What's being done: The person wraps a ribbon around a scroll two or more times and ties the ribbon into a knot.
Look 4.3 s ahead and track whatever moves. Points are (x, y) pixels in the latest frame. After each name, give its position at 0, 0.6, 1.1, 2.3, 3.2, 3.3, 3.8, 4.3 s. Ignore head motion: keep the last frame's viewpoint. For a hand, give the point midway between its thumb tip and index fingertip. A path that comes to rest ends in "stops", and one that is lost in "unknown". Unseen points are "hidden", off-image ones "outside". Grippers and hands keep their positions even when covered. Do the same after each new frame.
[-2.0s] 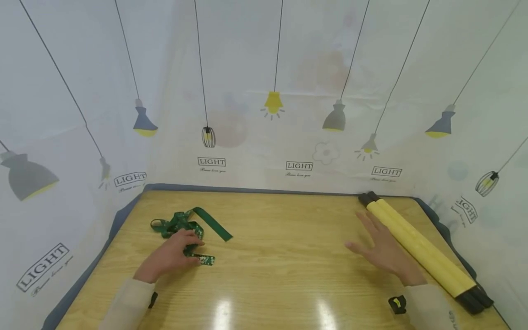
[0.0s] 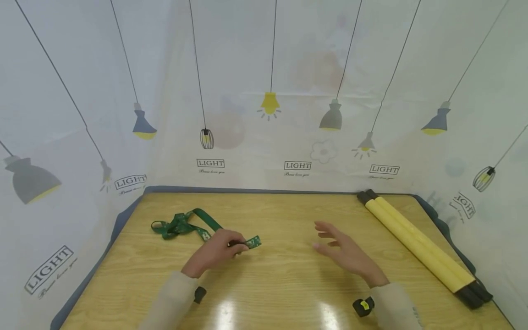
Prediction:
green patterned ribbon: (188, 226) (191, 234) (191, 235) (192, 239) (251, 249) (251, 248) (247, 245) (244, 243)
left hand: (248, 245) (266, 252) (278, 259) (260, 255) (239, 252) (236, 250) (227, 245) (221, 244)
right hand: (313, 229) (293, 236) (283, 254) (297, 250) (316, 242) (319, 241) (331, 239) (344, 236)

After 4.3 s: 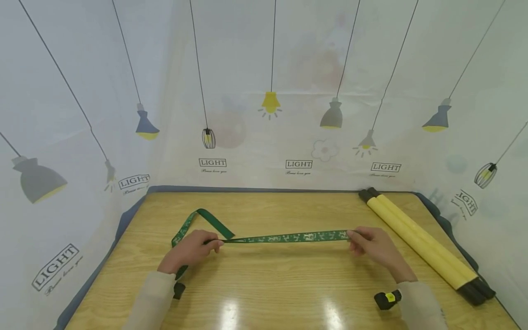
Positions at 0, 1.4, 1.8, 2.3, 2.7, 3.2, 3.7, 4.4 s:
green patterned ribbon: (246, 240) (247, 247) stops
right hand: (345, 234) (364, 234) (366, 240) (371, 248) (371, 247) (374, 223) (389, 216) (392, 225)

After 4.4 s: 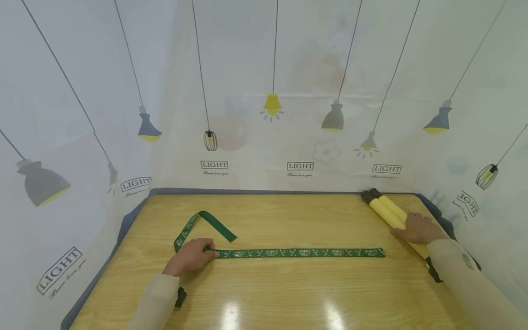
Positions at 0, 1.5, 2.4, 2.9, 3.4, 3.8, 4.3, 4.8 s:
yellow scroll with black ends: (422, 241) (369, 248) (315, 255) (292, 258) (283, 259) stops
right hand: (394, 226) (352, 227) (301, 236) (281, 239) (275, 241) (274, 241) (281, 238) (300, 232)

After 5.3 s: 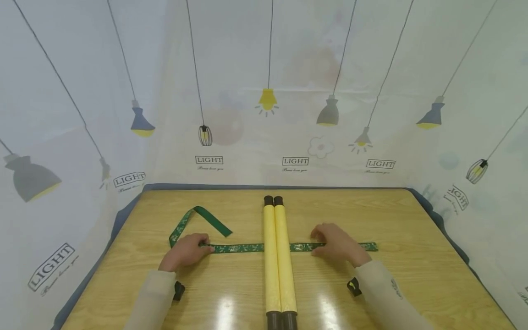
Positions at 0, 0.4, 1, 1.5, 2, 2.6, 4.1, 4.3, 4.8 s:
green patterned ribbon: (245, 247) (246, 248) (245, 246) (247, 249) (249, 249) (253, 249) stops
left hand: (214, 245) (214, 245) (208, 240) (192, 242) (186, 243) (170, 245) (117, 242) (121, 247) (159, 239)
right hand: (310, 241) (311, 248) (330, 237) (347, 234) (361, 234) (379, 228) (425, 223) (425, 227) (412, 225)

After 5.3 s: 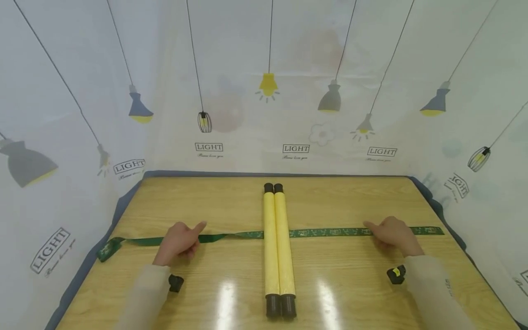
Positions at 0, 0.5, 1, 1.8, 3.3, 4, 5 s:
green patterned ribbon: (257, 235) (257, 235) (257, 234) (257, 233) (263, 216) (270, 215) (273, 212)
left hand: (206, 233) (218, 235) (220, 222) (235, 199) (272, 196) (277, 203) (262, 205)
right hand: (366, 230) (349, 230) (344, 221) (330, 198) (284, 203) (280, 207) (286, 200)

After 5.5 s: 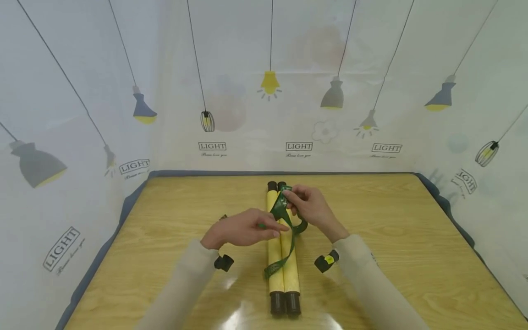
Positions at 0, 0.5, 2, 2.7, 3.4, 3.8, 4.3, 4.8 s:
green patterned ribbon: (280, 212) (280, 213) (277, 209) (275, 201) (274, 204) (277, 217) (278, 223) (279, 225)
left hand: (281, 229) (281, 219) (264, 207) (239, 194) (224, 198) (213, 203) (203, 209) (202, 220)
right hand: (285, 196) (284, 197) (295, 192) (337, 180) (378, 182) (401, 190) (408, 195) (409, 204)

